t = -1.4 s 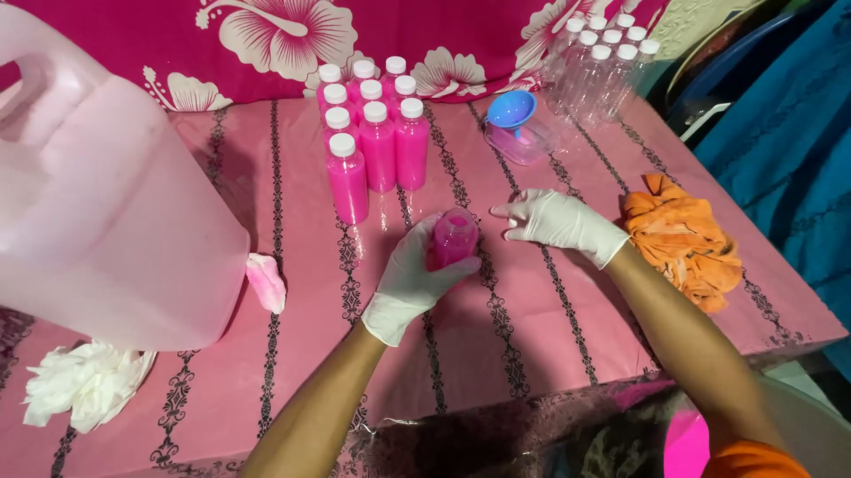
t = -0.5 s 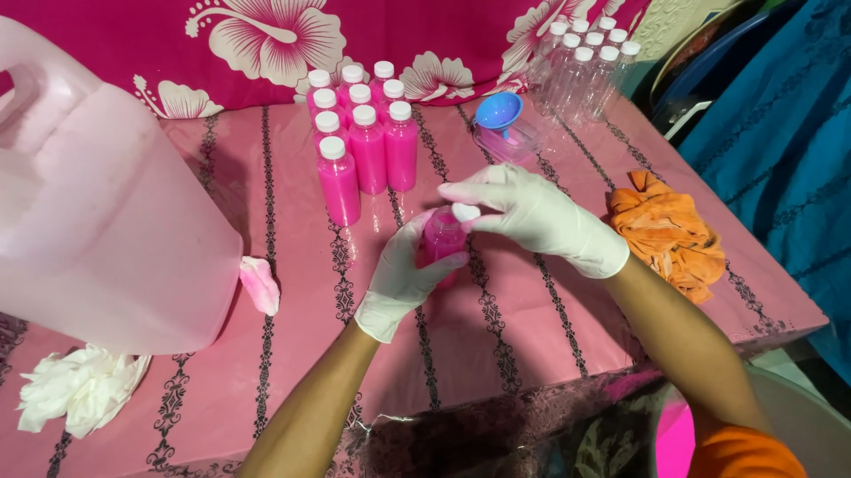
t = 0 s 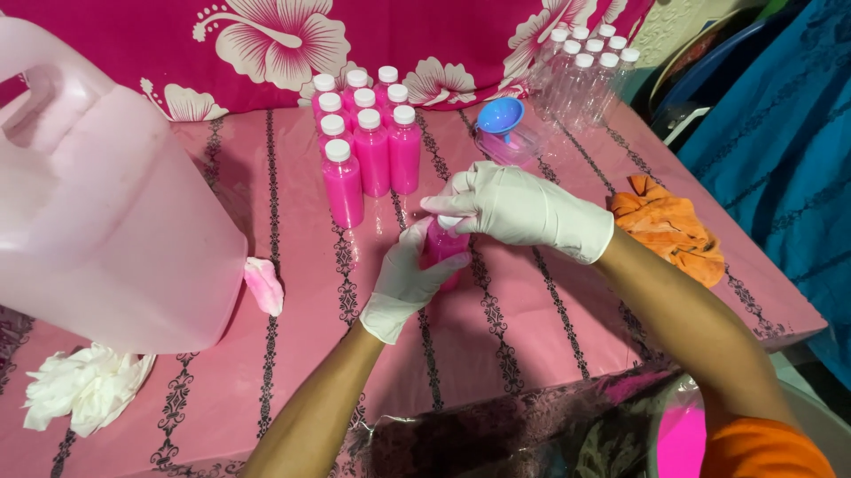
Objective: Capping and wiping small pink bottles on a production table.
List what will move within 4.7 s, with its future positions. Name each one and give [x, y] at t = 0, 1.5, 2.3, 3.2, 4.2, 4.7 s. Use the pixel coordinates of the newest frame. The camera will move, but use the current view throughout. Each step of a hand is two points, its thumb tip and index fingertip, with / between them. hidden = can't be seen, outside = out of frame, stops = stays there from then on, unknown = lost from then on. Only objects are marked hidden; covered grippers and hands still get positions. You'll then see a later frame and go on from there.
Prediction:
large crumpled white tissue: [88, 386] [88, 386] [88, 386] [88, 386] [100, 392] [303, 365]
left hand: [479, 258]/[453, 222] [477, 250]/[449, 230] [472, 247]/[439, 219] [457, 294]/[381, 213] [119, 394]/[85, 403] [297, 408]/[236, 360]
right hand: [450, 237]/[424, 210] [456, 237]/[453, 228] [433, 235]/[452, 214] [513, 178]/[501, 163] [524, 172]/[508, 159] [526, 173]/[514, 158]

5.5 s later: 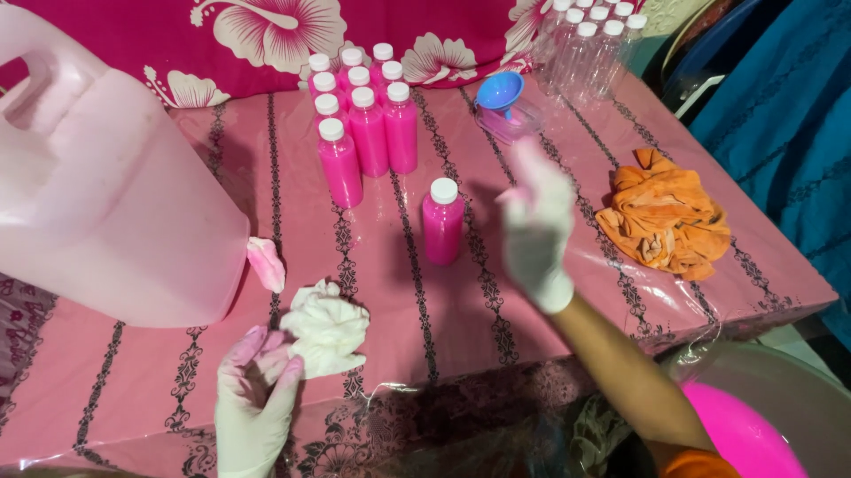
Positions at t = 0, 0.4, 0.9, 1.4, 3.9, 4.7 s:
large crumpled white tissue: [323, 331] [322, 336] [326, 333] [345, 340] [322, 313] [327, 279]
small piece of white tissue: hidden hidden hidden hidden [484, 261] [497, 280]
left hand: [301, 373]/[264, 333] [349, 379]/[299, 370] [315, 370]/[307, 368] [354, 384]/[322, 368] [320, 376]/[309, 340] [280, 298]/[256, 256]
right hand: [520, 189]/[528, 152] [337, 332]/[309, 287] [312, 287]/[285, 250] [334, 291]/[295, 291] [532, 231]/[502, 224] [496, 314]/[491, 268]

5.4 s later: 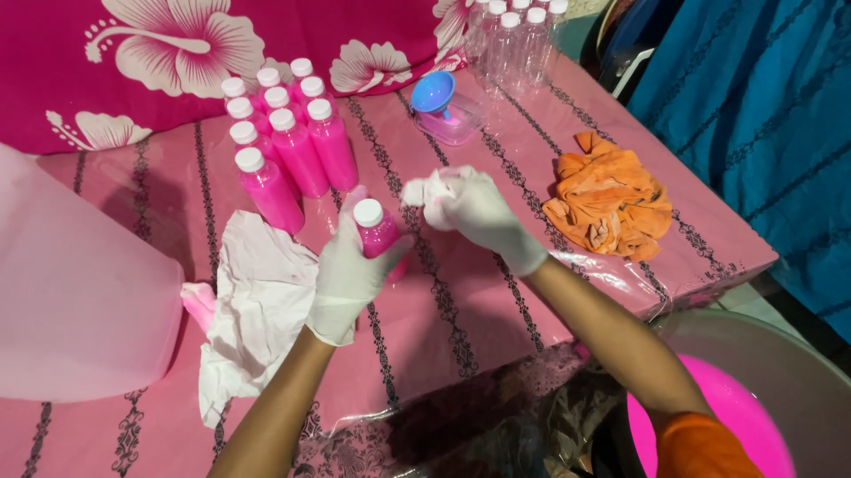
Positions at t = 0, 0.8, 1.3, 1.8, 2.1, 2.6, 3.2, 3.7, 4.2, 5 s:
small bottle of pink liquid: [380, 243] [240, 268] [254, 268] [274, 272] [273, 274] [244, 269] [263, 271] [277, 274] [310, 280] [333, 288]
white bottle cap: [368, 212] [172, 249] [200, 249] [233, 255] [230, 256] [186, 254] [219, 253] [237, 255] [291, 252] [321, 253]
small piece of white tissue: [432, 195] [324, 255] [437, 211] [385, 257] [357, 236] [333, 301] [442, 260] [430, 272] [448, 278] [463, 292]
left hand: [414, 238]/[357, 187] [257, 257]/[180, 227] [283, 262]/[207, 226] [309, 274]/[234, 231] [309, 270]/[237, 233] [265, 254]/[180, 231] [298, 262]/[218, 230] [320, 272]/[244, 231] [346, 299]/[291, 230] [346, 261]/[320, 254]
right hand: [440, 197]/[437, 186] [339, 281]/[338, 269] [441, 217]/[430, 207] [395, 277]/[383, 271] [354, 240]/[344, 241] [356, 306]/[328, 307] [418, 252]/[420, 241] [441, 289]/[416, 273] [482, 295]/[445, 280] [464, 291]/[445, 284]

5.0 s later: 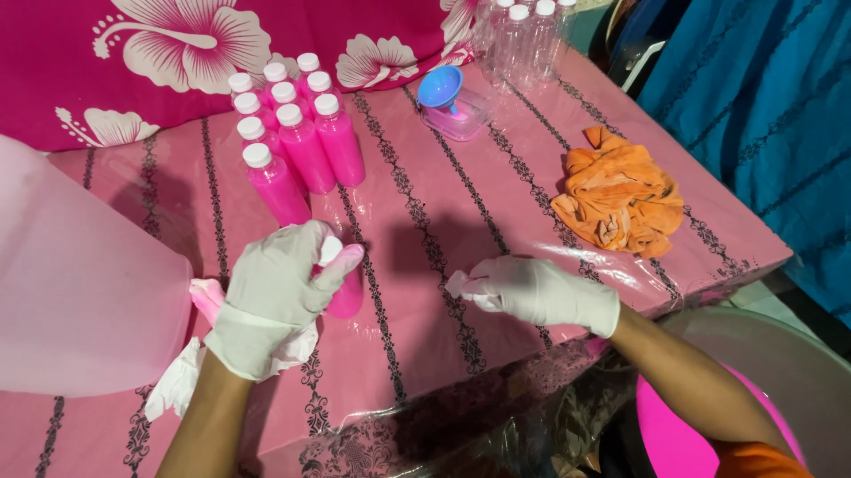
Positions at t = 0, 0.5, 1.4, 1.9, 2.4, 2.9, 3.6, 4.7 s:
small bottle of pink liquid: [340, 284] [407, 278] [408, 263] [422, 268] [424, 270] [417, 261] [410, 253] [398, 243]
white bottle cap: [328, 250] [389, 244] hidden hidden hidden hidden [402, 206] [396, 211]
small piece of white tissue: [471, 288] [427, 256] [422, 299] [443, 253] [455, 265] [421, 281] [431, 264] [423, 284]
left hand: [354, 258]/[327, 251] [419, 237]/[400, 243] [407, 216]/[379, 223] [434, 210]/[403, 221] [451, 229]/[424, 208] [431, 207]/[385, 205] [438, 201]/[384, 217] [380, 223]/[371, 217]
right hand: [471, 287]/[453, 280] [417, 273]/[425, 267] [418, 294]/[433, 306] [437, 268]/[449, 277] [441, 264]/[460, 278] [414, 278]/[438, 283] [423, 273]/[442, 274] [414, 265]/[415, 285]

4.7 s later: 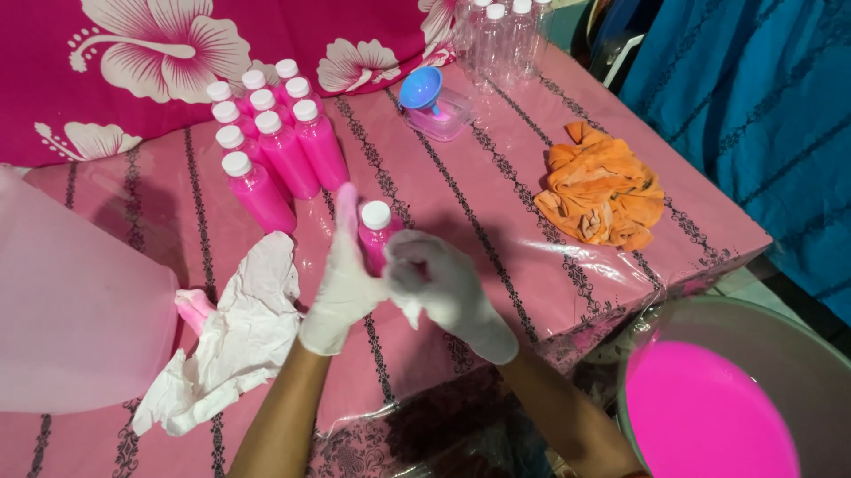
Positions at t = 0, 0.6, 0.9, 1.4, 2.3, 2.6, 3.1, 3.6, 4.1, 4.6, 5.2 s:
small bottle of pink liquid: [380, 246] [384, 244] [384, 244] [384, 244] [384, 244] [379, 245] [378, 248] [378, 244] [396, 253] stops
white bottle cap: [376, 214] [375, 211] [375, 211] [375, 211] [375, 211] [373, 212] [379, 215] [385, 214] [390, 224] [397, 227] [390, 225]
small piece of white tissue: [406, 285] [417, 312] [391, 301] [426, 310] [431, 222] [404, 213] [398, 231] [380, 243] [377, 196] [393, 210] [427, 188]
left hand: [361, 226]/[352, 221] [416, 328]/[314, 230] [396, 292]/[348, 236] [380, 298]/[253, 225] [353, 271]/[313, 183] [394, 269]/[365, 201] [406, 267]/[379, 211] [400, 255]/[400, 216] [410, 275]/[401, 224] [407, 274]/[405, 224] [383, 241]/[343, 182]
right hand: [396, 267]/[397, 287] [395, 301]/[398, 300] [411, 296]/[398, 293] [430, 320]/[426, 324] [436, 243]/[423, 239] [405, 234]/[401, 222] [398, 249]/[406, 247] [387, 245]/[399, 264] [390, 199]/[372, 196] [411, 203]/[386, 208] [444, 192]/[426, 203]

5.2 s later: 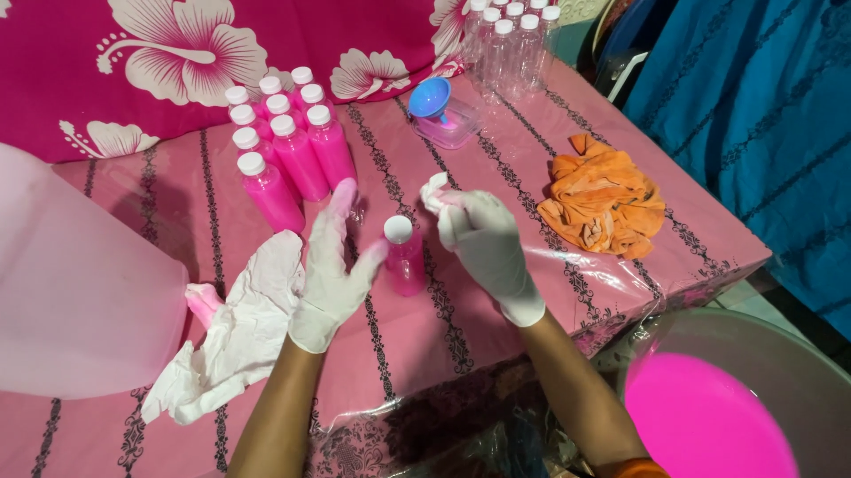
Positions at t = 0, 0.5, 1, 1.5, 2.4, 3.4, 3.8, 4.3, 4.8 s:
small bottle of pink liquid: [404, 260] [407, 267] [412, 265] [420, 267] [461, 345] [472, 287] [438, 269] [333, 209] [318, 199]
white bottle cap: [398, 228] [402, 233] [402, 233] [399, 244] [401, 302] [400, 277] [371, 260] [311, 169] hidden
small piece of white tissue: [435, 194] [419, 219] [417, 321] [449, 259] [434, 282] [461, 294] [475, 298] [495, 278] [498, 280]
left hand: [390, 244]/[355, 186] [411, 251]/[405, 236] [414, 265]/[393, 245] [408, 238]/[415, 249] [410, 306]/[409, 307] [414, 271]/[421, 278] [385, 256]/[392, 249] [330, 172]/[303, 184] [319, 163]/[297, 156]
right hand: [451, 197]/[433, 208] [419, 244]/[432, 270] [403, 313]/[419, 331] [450, 275]/[440, 274] [428, 279]/[425, 278] [448, 313]/[472, 337] [474, 287]/[480, 294] [485, 273]/[478, 272] [488, 274]/[483, 261]

